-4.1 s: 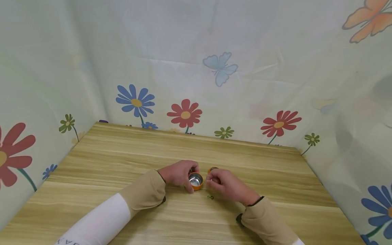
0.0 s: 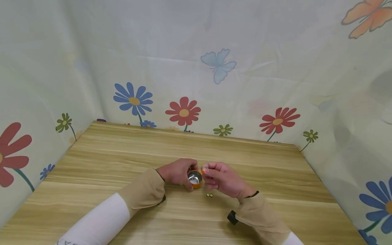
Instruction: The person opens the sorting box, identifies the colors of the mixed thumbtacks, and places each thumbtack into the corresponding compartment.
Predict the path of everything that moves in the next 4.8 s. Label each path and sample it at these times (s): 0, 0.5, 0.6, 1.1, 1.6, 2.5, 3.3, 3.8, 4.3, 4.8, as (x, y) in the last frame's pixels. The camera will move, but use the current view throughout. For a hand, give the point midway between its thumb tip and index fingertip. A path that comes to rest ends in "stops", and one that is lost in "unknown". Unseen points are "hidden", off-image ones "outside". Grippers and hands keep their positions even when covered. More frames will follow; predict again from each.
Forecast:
right hand: (207, 172) (203, 173) (203, 173) (201, 174) (202, 174) (201, 175) (202, 175) (207, 185) (212, 191) (213, 190)

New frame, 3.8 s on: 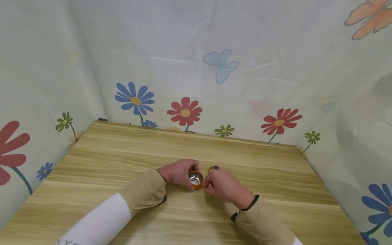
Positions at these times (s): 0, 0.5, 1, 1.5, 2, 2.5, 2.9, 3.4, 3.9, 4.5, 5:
green thumbtack: hidden hidden hidden hidden hidden (207, 177) (210, 171) stops
right hand: (208, 186) (213, 192) (214, 191) (208, 186) (208, 181) (210, 177) (214, 173) stops

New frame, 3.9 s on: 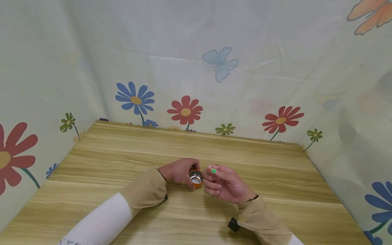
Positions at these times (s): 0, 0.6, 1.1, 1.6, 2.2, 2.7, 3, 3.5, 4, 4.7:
green thumbtack: (214, 171) (213, 172) (213, 170) (207, 171) (200, 173) hidden hidden hidden hidden hidden
right hand: (217, 172) (216, 173) (216, 172) (212, 173) (203, 173) (202, 175) (199, 176) stops

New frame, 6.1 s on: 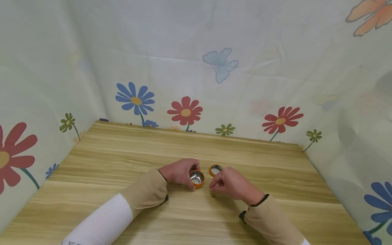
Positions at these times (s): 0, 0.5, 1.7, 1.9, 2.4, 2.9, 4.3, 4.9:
black thumbtack: (213, 195) hidden hidden hidden hidden hidden (212, 178) (210, 176)
right hand: (213, 187) (216, 193) (220, 192) (220, 191) (218, 190) (211, 185) (214, 177) (212, 176)

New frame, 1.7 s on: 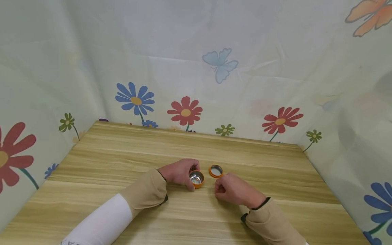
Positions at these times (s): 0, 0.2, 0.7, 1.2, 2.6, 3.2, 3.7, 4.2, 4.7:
black thumbtack: hidden hidden hidden hidden (212, 178) (210, 176) (211, 176) (202, 175) hidden
right hand: (220, 192) (220, 192) (218, 190) (211, 185) (214, 177) (212, 176) (213, 177) (207, 174) (204, 174)

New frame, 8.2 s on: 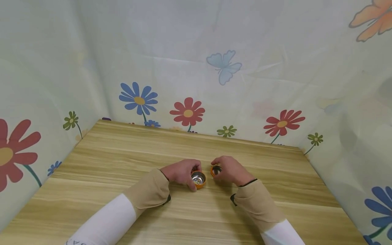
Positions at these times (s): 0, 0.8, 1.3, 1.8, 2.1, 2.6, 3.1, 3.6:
round orange tin lid: (216, 171) (217, 171) (217, 166) (208, 169) (207, 169) stops
right hand: (216, 170) (217, 170) (213, 167) (212, 171) (213, 173) (208, 172) (207, 168) (204, 170)

